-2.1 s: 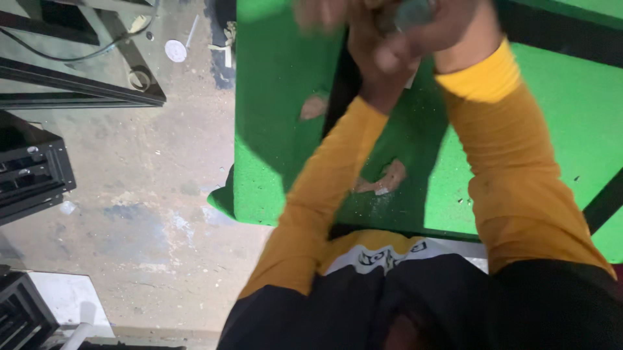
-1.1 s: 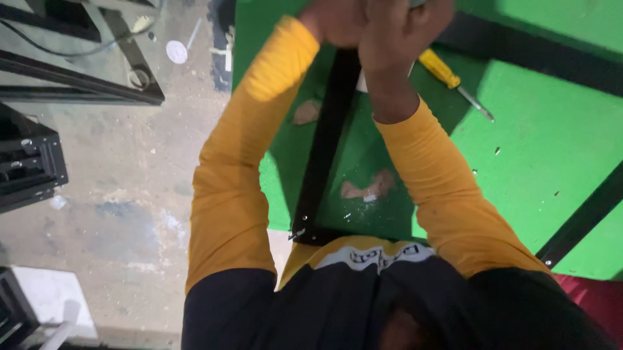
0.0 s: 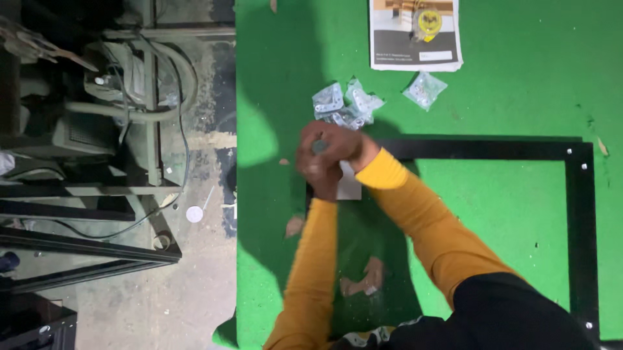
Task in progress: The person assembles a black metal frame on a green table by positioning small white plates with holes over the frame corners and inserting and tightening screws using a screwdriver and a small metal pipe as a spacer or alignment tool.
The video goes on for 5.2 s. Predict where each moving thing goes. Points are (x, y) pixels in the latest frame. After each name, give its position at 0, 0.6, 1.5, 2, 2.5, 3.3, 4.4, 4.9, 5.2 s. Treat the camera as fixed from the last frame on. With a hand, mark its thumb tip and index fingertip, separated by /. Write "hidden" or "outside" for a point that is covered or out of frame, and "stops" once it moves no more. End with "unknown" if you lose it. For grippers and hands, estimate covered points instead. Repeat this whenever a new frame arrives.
steel cylindrical driver tool: (318, 147) (333, 146) (333, 148) (327, 141) (317, 131) (319, 144) (300, 141) (247, 147) (266, 153)
left hand: (318, 146)/(307, 137) (330, 138)/(326, 124) (331, 141)/(325, 117) (346, 142)/(329, 128) (347, 153)/(336, 136) (350, 146)/(337, 138) (341, 158)/(340, 141) (335, 170)/(307, 132) (334, 165)/(307, 131)
right hand: (311, 167)/(302, 167) (314, 161)/(304, 159) (308, 136)/(316, 139) (322, 165)/(311, 164) (303, 127)/(307, 121) (318, 156)/(321, 156) (308, 141)/(316, 144) (338, 120)/(337, 123) (348, 186)/(362, 178)

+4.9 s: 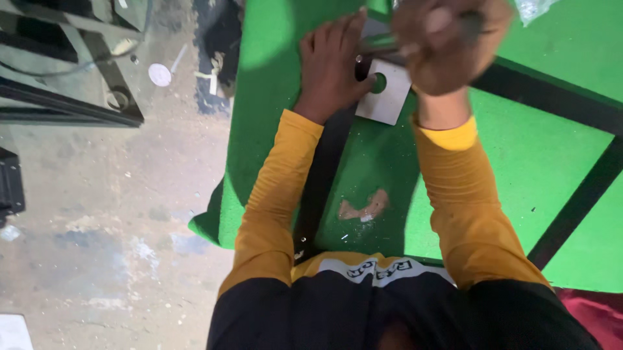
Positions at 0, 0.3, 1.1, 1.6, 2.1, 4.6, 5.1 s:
steel cylindrical driver tool: (409, 41) (385, 55) (390, 99) (364, 118) (364, 118) hidden (373, 28)
left hand: (374, 80)/(361, 11) (374, 73)/(358, 8) (376, 67)/(358, 21) (375, 63)/(351, 17) (375, 70)/(356, 27) (382, 60)/(369, 33) unknown
right hand: (449, 10)/(444, 15) (400, 115)/(420, 107) (376, 115)/(397, 108) (460, 92)/(499, 68) (460, 92)/(498, 62) unknown

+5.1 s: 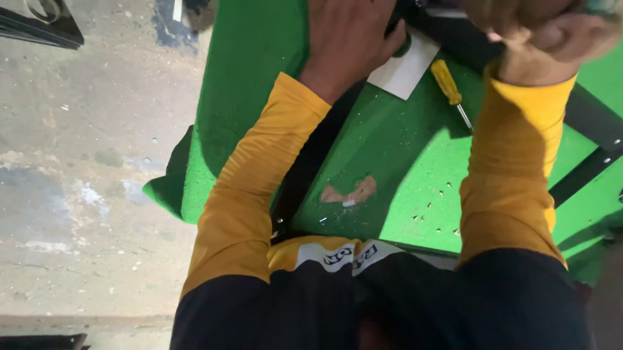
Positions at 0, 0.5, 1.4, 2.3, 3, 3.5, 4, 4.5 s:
steel cylindrical driver tool: (467, 12) (507, 24) outside outside outside (585, 15) (525, 182) (479, 204)
right hand: (592, 21)/outside outside outside (541, 57)/(514, 33) (564, 28)/outside outside (490, 148)/(502, 130) (435, 185)/(446, 169)

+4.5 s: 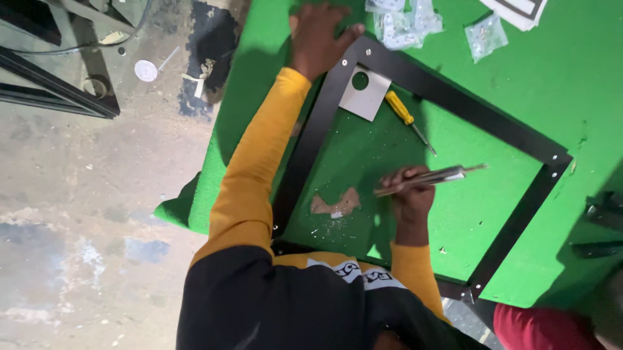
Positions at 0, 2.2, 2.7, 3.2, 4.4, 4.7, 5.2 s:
steel cylindrical driver tool: (428, 179) (456, 38) (414, 220) (436, 222) (436, 222) (436, 222) hidden
white square plate with a hole: (365, 93) (365, 93) (365, 93) (365, 93) (374, 193) (356, 303) (344, 325)
black rectangular metal frame: (409, 180) (409, 180) (409, 180) (432, 261) (431, 214) (417, 237) (388, 260)
right hand: (402, 183)/(410, 171) (426, 28)/(419, 42) (411, 222)/(418, 215) (285, 312)/(292, 300) (364, 283)/(363, 282) (351, 298)/(356, 288) (351, 328)/(357, 319)

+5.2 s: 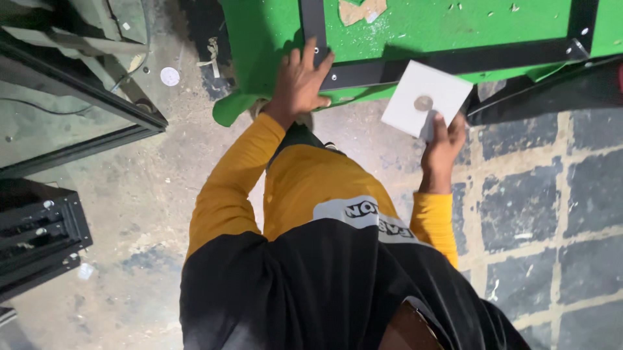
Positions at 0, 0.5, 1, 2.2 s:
white square plate with a hole: (426, 101) (352, 17) (350, 32) (334, 43)
black rectangular metal frame: (443, 19) (412, 5) (397, 46) (397, 43)
left hand: (328, 104)/(330, 51) (322, 95)/(333, 33) (298, 65)/(326, 18) (312, 94)/(326, 57)
right hand: (439, 115)/(442, 106) (372, 23)/(381, 14) (374, 67)/(408, 63) (332, 36)/(344, 34)

